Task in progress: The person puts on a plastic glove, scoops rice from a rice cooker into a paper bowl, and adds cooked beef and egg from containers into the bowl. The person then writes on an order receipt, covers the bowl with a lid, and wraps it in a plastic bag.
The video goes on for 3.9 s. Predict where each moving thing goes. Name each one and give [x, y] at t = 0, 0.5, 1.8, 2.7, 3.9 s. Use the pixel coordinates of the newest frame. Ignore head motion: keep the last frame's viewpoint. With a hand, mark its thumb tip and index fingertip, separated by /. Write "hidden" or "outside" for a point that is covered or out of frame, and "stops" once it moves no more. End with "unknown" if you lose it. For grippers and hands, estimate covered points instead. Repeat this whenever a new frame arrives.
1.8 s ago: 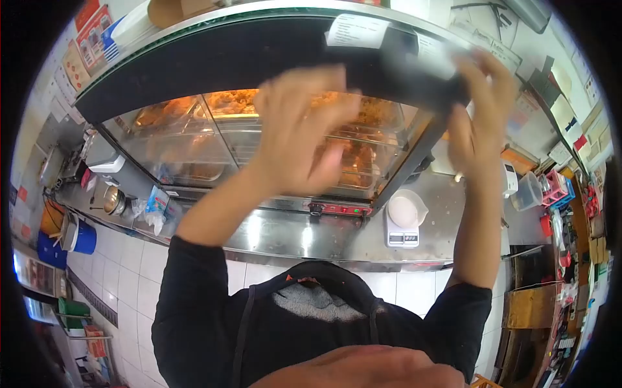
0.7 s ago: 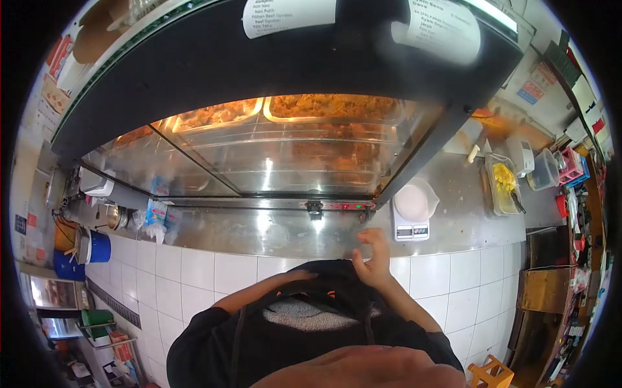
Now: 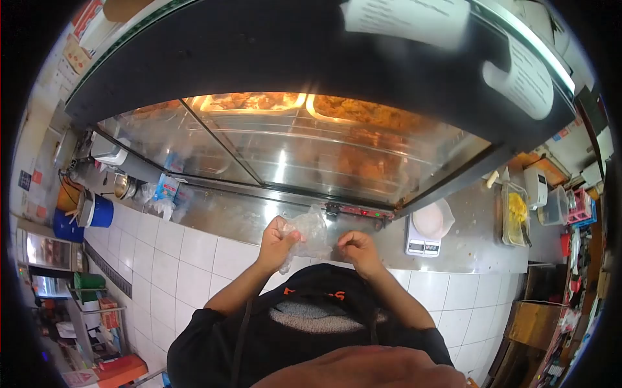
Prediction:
blue and white paper bowl: hidden hidden hidden [66, 61] [94, 30]
left hand: [300, 234]/[290, 229] [293, 238]/[283, 234] [220, 240]/[225, 235] [134, 211]/[133, 193] [60, 209]/[61, 173]
right hand: [340, 249]/[335, 238] [356, 249]/[353, 244] [307, 252]/[309, 252] [132, 206]/[127, 205] unknown

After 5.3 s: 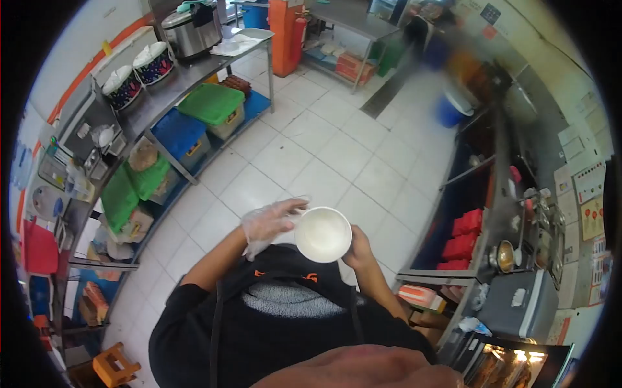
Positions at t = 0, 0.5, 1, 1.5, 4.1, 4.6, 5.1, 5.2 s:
blue and white paper bowl: [323, 235] [228, 108] [186, 78] stops
steel rice cooker lid: [187, 16] [187, 16] [187, 16] [181, 13] hidden hidden outside outside
left hand: [299, 225]/[303, 202] [213, 105]/[212, 104] [150, 75]/[148, 77] [194, 12]/[191, 4] unknown
right hand: [347, 224]/[334, 224] [237, 97]/[236, 99] [190, 71]/[196, 74] outside unknown

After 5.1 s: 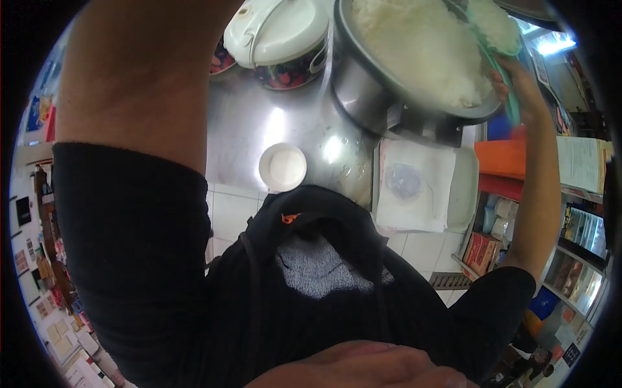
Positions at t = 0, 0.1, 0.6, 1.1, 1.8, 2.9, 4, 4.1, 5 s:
blue and white paper bowl: [283, 167] [283, 167] [283, 167] [283, 167] [294, 153] [291, 144] [411, 205] [427, 232] [244, 325]
teal rice scoop: [496, 39] [492, 46] [294, 156] [297, 150] [279, 158] [488, 45] [488, 45] [488, 45] hidden
steel rice cooker lid: [530, 10] [527, 10] [456, 104] [439, 43] stops
left hand: [471, 2]/outside [473, 11]/outside [447, 69]/[457, 45] [246, 127]/[243, 106] [285, 179]/[282, 175] [283, 156]/[277, 162] [391, 204]/[382, 199] [401, 213]/[393, 213] [218, 324]/[226, 295]
right hand: [496, 53]/[496, 68] [490, 66]/[492, 82] [310, 164]/[305, 149] [315, 163]/[316, 143] [301, 162]/[299, 142] [499, 218]/[509, 210] [431, 264]/[441, 247] [439, 277]/[454, 247] [255, 322]/[240, 294]

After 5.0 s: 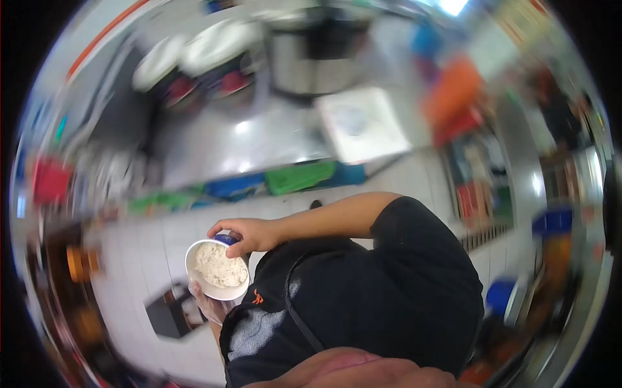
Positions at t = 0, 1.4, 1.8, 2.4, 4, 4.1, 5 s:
blue and white paper bowl: [218, 268] outside outside stops
left hand: [191, 282]/[202, 258] outside outside unknown
right hand: [228, 257]/[211, 236] outside outside unknown

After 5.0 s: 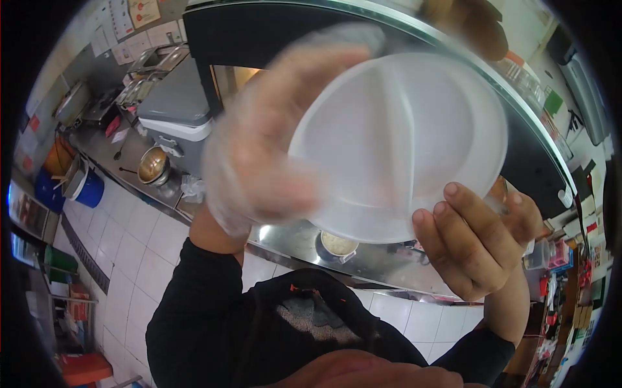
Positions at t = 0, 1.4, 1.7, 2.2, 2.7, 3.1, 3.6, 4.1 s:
white divided plastic bowl insert: [398, 147] [330, 238] [346, 235] [350, 236] stops
printed order receipt: [349, 258] [349, 258] [353, 259] [366, 263] [476, 238] [500, 251] [508, 246] [501, 238]
left hand: [318, 199]/[358, 64] [312, 233]/[312, 228] [339, 242]/[337, 223] unknown
right hand: [431, 220]/[424, 219] [366, 305]/[363, 308] [351, 262]/[365, 252] [370, 265]/[375, 258] [482, 248]/[490, 241] [500, 260]/[512, 250] [514, 254]/[527, 243] [514, 248]/[527, 240]

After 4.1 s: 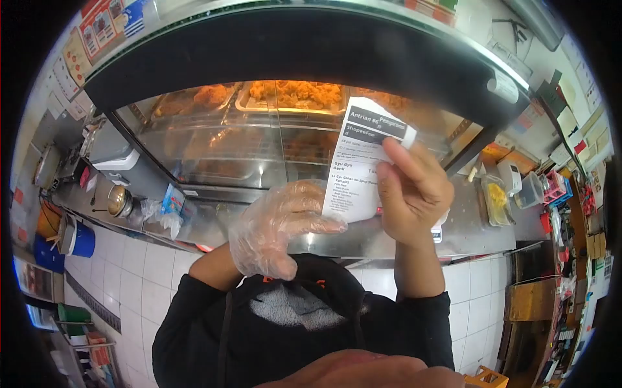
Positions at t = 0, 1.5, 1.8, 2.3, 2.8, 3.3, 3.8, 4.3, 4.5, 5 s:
printed order receipt: [363, 160] [440, 65] [419, 52] hidden hidden hidden hidden hidden hidden hidden
sliding glass warmer door: [335, 136] [335, 136] [335, 136] [335, 136] [304, 149] [240, 148] stops
left hand: [288, 292]/[339, 227] [280, 216]/[312, 183] [259, 211]/[292, 177] [254, 210]/[278, 181] [239, 218]/[254, 194] [347, 193]/[345, 170] [379, 156]/[350, 137] [279, 219]/[274, 204] [248, 224]/[244, 215] [264, 212]/[259, 202]
right hand: [381, 167]/[384, 144] [460, 69]/[457, 38] [441, 55]/[444, 37] [444, 105]/[448, 91] [380, 147]/[406, 129] [356, 208]/[372, 189] [381, 216]/[397, 206] [280, 120]/[279, 118] [301, 123]/[304, 115] [360, 137]/[357, 141]

